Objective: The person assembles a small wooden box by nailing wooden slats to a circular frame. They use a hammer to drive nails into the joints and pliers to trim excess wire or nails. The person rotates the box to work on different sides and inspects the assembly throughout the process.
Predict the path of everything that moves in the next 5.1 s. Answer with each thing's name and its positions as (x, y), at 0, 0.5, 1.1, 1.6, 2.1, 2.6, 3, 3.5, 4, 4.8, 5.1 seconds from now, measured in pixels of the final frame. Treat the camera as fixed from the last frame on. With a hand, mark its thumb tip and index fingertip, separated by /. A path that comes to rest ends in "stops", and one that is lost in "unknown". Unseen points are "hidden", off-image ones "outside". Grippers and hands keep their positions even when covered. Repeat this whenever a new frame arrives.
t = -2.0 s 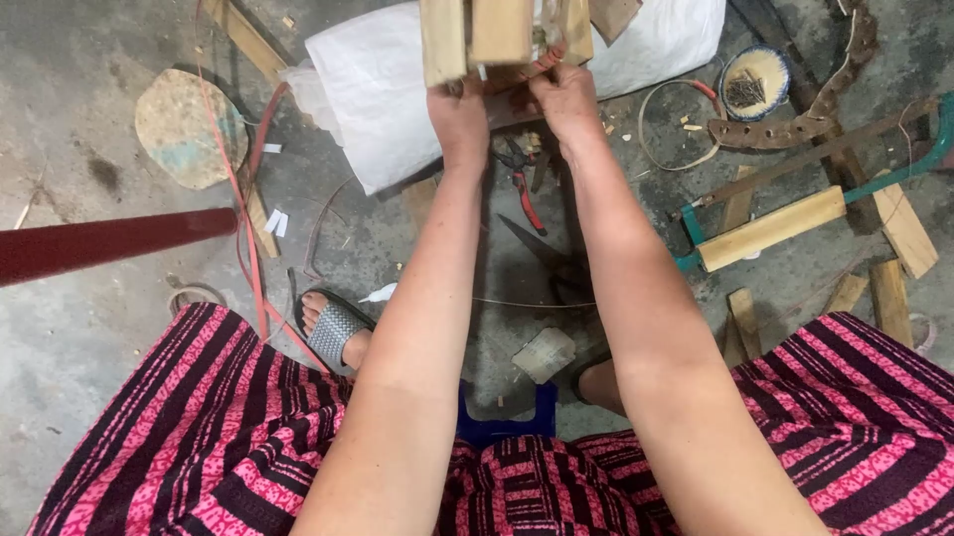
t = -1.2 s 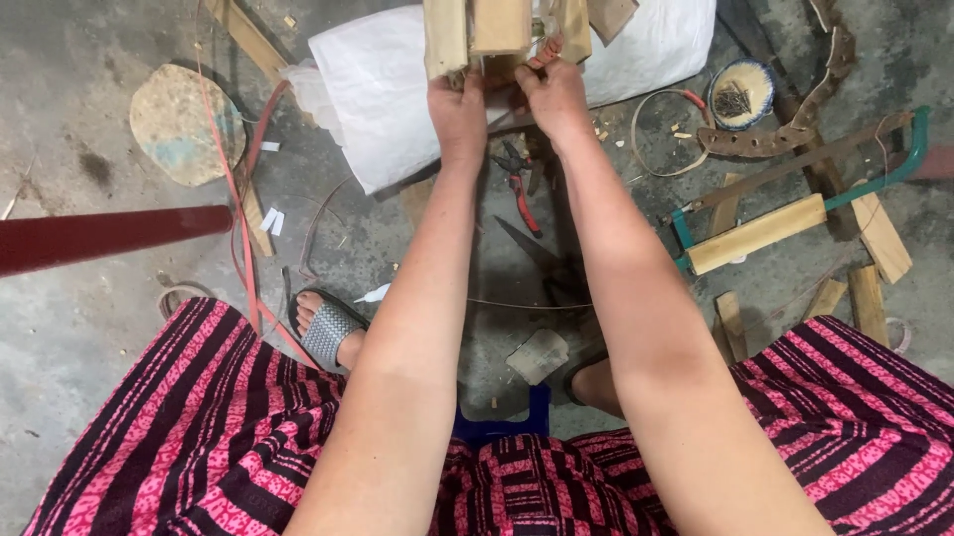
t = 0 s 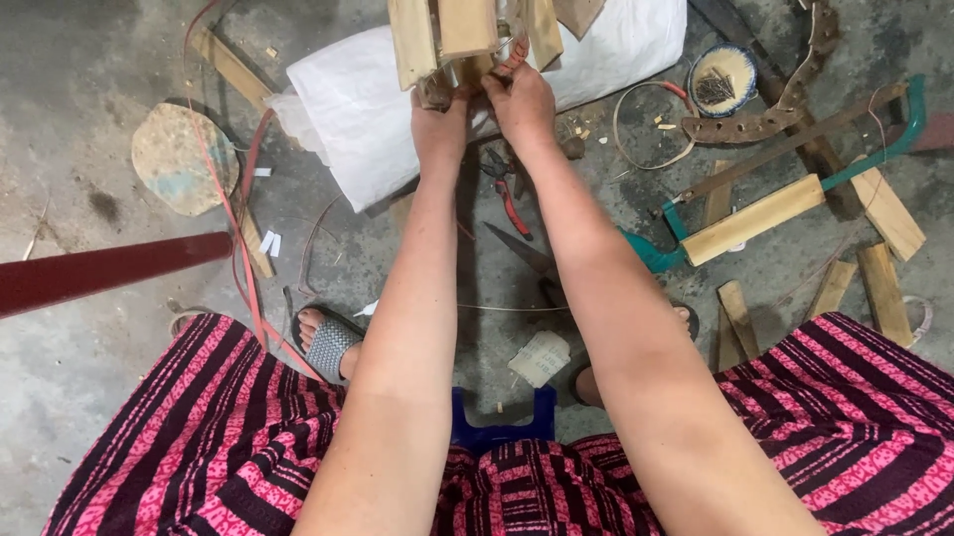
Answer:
wooden slat assembly on circular frame: (477, 39) (475, 40) (467, 32) (468, 29) (472, 19) (473, 22) (473, 29) (492, 25) (487, 26) (486, 32) (487, 34)
small nail: hidden hidden hidden hidden hidden hidden (695, 41) (485, 117) (485, 80) hidden hidden
left hand: (461, 87)/(440, 81) (464, 82)/(444, 82) (464, 80)/(442, 73) (466, 79)/(446, 76) (471, 74)/(456, 78) (475, 71)/(462, 76) (468, 80)/(437, 77) (473, 80)/(448, 81) stops
right hand: (484, 76)/(494, 81) (483, 76)/(489, 81) (482, 82)/(491, 88) (620, 69)/(610, 61) (722, 73)/(724, 70) (729, 66)/(726, 64) (696, 56)/(699, 40) (508, 111)/(504, 100) (497, 85)/(498, 79) (491, 68)/(485, 65) (487, 68)/(483, 64)

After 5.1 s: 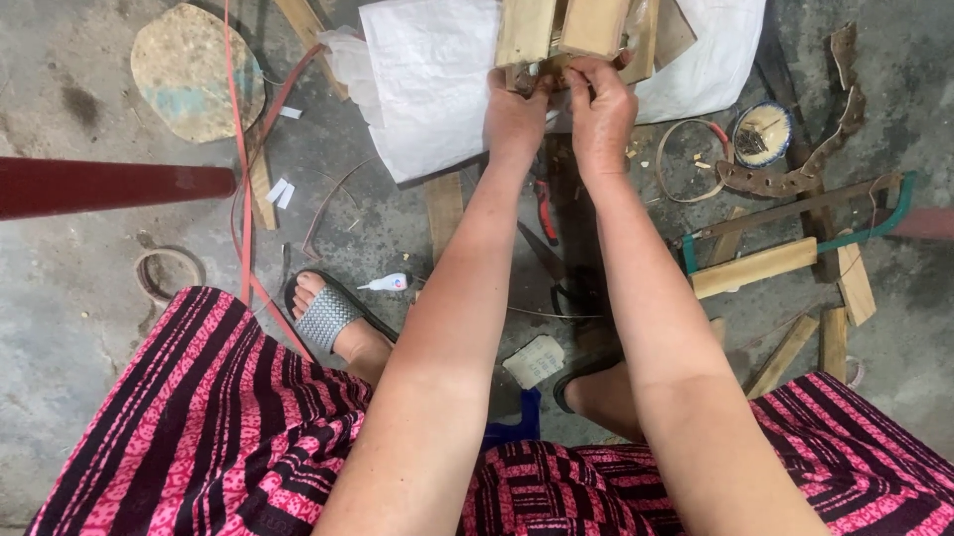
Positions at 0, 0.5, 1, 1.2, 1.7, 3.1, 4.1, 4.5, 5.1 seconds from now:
wooden slat assembly on circular frame: (578, 36) (577, 34) (574, 30) (571, 33) (568, 40) (564, 54) (569, 34) (570, 39) (578, 36)
claw hammer: (577, 220) (577, 220) (577, 220) (577, 220) (577, 220) (577, 220) (608, 131) (593, 126) (604, 121)
left hand: (545, 75)/(515, 74) (539, 97)/(511, 77) (548, 102)/(550, 78) (554, 92)/(553, 78) (549, 91)/(549, 73) (557, 101)/(549, 83) (545, 96)/(552, 65) (541, 101)/(548, 85) (547, 98)/(552, 84)
right hand: (571, 72)/(569, 66) (565, 76)/(565, 72) (571, 87)/(566, 71) (571, 87)/(565, 71) (574, 86)/(567, 71) (616, 147)/(624, 122) (587, 163)/(621, 126) (576, 152)/(605, 125) (584, 152)/(609, 122)

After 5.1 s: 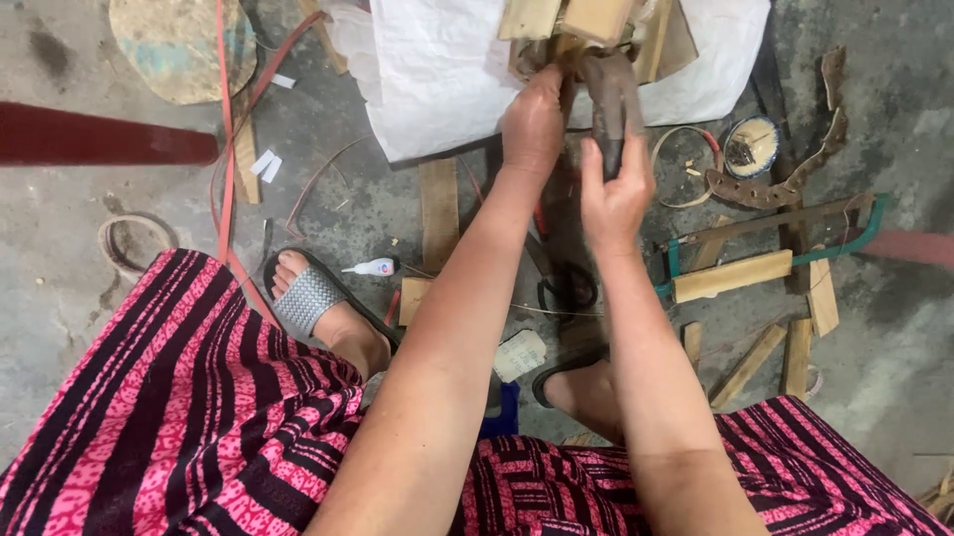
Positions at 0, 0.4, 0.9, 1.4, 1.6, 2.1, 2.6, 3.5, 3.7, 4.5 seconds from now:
claw hammer: (610, 116) (601, 112) (612, 104) (599, 103) (596, 106) (590, 104) (594, 99) (596, 94) (598, 87) (617, 91)
left hand: (554, 89)/(559, 76) (556, 92)/(557, 85) (561, 83)/(568, 68) (542, 91)/(551, 60) (560, 80)/(548, 60) (561, 81)/(551, 75) (563, 87)/(553, 86) (548, 50)/(510, 27) (547, 63)/(519, 41) (561, 67)/(527, 22)
right hand: (593, 142)/(619, 115) (586, 141)/(608, 115) (594, 129)/(630, 95) (585, 126)/(616, 89) (583, 128)/(612, 90) (579, 127)/(607, 96) (580, 125)/(611, 91) (583, 121)/(615, 84) (584, 114)/(615, 74) (601, 117)/(634, 79)

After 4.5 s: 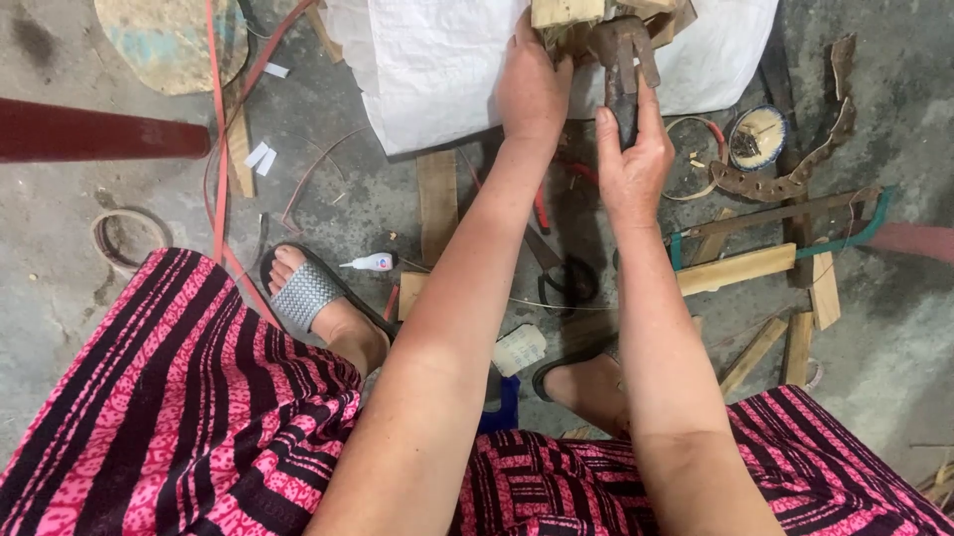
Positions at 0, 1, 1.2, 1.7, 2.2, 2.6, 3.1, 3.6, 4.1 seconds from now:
wooden slat assembly on circular frame: (604, 18) (611, 16) (606, 14) (613, 9) (619, 5) (608, 9) stops
claw hammer: (623, 86) (624, 85) (627, 92) (627, 83) (608, 91) (655, 130) (590, 178) (593, 202) (593, 202)
left hand: (564, 57)/(528, 9) (566, 61)/(532, 6) (562, 60)/(525, 8) (567, 59)/(534, 7) (560, 57)/(542, 2) (568, 51)/(533, 11) (561, 59)/(529, 16) (565, 54)/(531, 25) (565, 61)/(534, 27)
right hand: (605, 112)/(641, 72) (605, 117)/(645, 87) (609, 122)/(648, 83) (609, 114)/(648, 83) (598, 122)/(631, 83) (636, 155)/(671, 131) (582, 195)/(600, 173) (607, 73)/(627, 28) (608, 53)/(610, 42)

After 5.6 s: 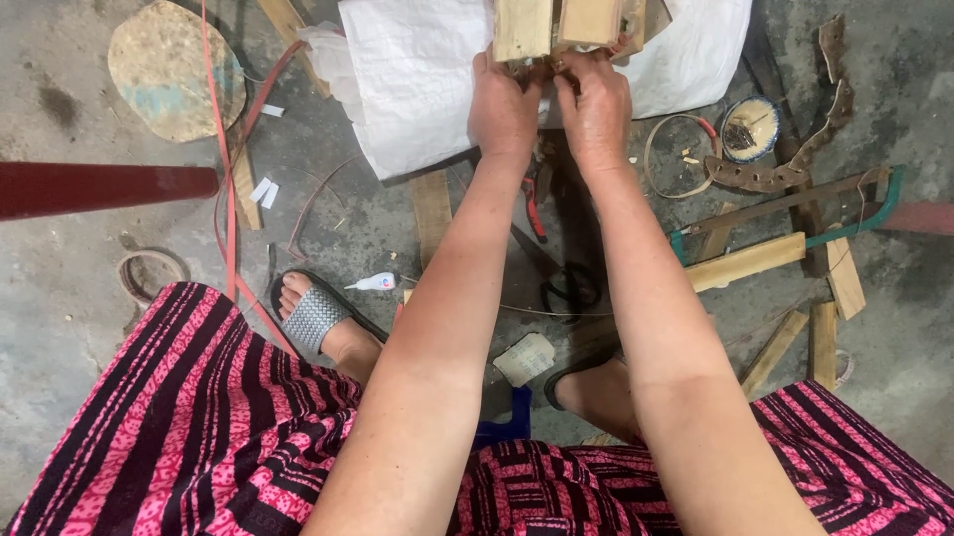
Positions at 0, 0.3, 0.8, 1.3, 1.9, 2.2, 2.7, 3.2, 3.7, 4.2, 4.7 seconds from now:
wooden slat assembly on circular frame: (572, 31) (573, 31) (572, 24) (574, 3) (576, 7) stops
claw hammer: (569, 213) (569, 213) (569, 213) (579, 196) (600, 119) (586, 113) (588, 114) (583, 109) (573, 104) (577, 110) (564, 111)
right hand: (561, 76)/(560, 53) (596, 71)/(590, 56) (618, 104)/(629, 93) (581, 214)/(593, 192) (589, 141)/(599, 140) (581, 134)/(595, 133) (585, 137)/(599, 135) (578, 131)/(609, 103) (579, 122)/(595, 107) (582, 134)/(596, 134) (568, 129)/(596, 111)

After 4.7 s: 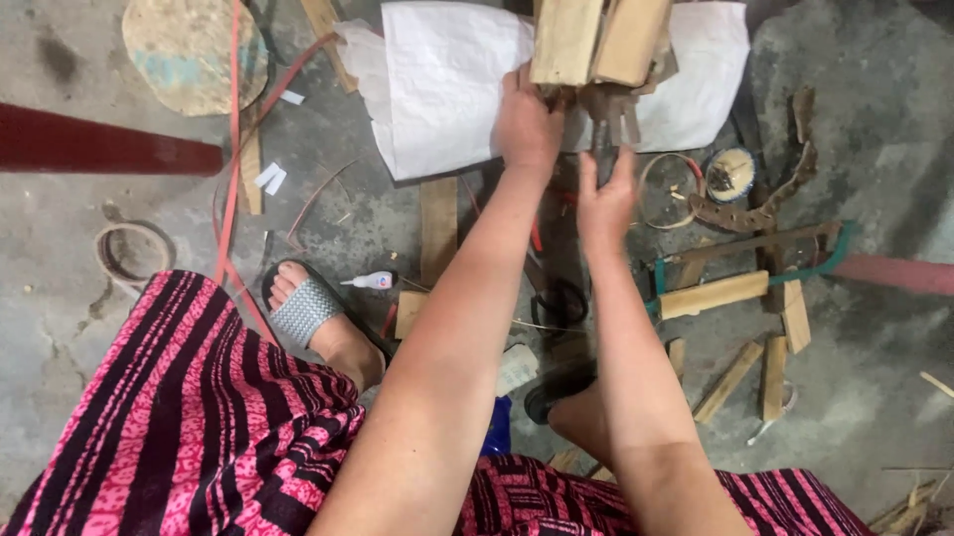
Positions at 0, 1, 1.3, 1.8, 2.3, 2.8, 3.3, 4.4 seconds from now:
wooden slat assembly on circular frame: (601, 48) outside outside outside (589, 101) (518, 152) (534, 184) (601, 202)
claw hammer: (605, 137) (566, 263) (572, 261) (715, 502) (715, 502) (715, 502) hidden hidden
left hand: (566, 92)/(537, 62) (567, 34)/(524, 40) (550, 33)/(529, 24) (537, 45)/(515, 18) (505, 233)/(497, 212) (460, 250)/(453, 225) (484, 250)/(448, 202) (559, 219)/(536, 148)
right hand: (588, 154)/(614, 141) (542, 262)/(558, 264) (544, 263)/(559, 260) (635, 197)/(652, 191) (537, 239)/(655, 172) (558, 233)/(590, 188) (586, 233)/(600, 201) (643, 246)/(634, 214)

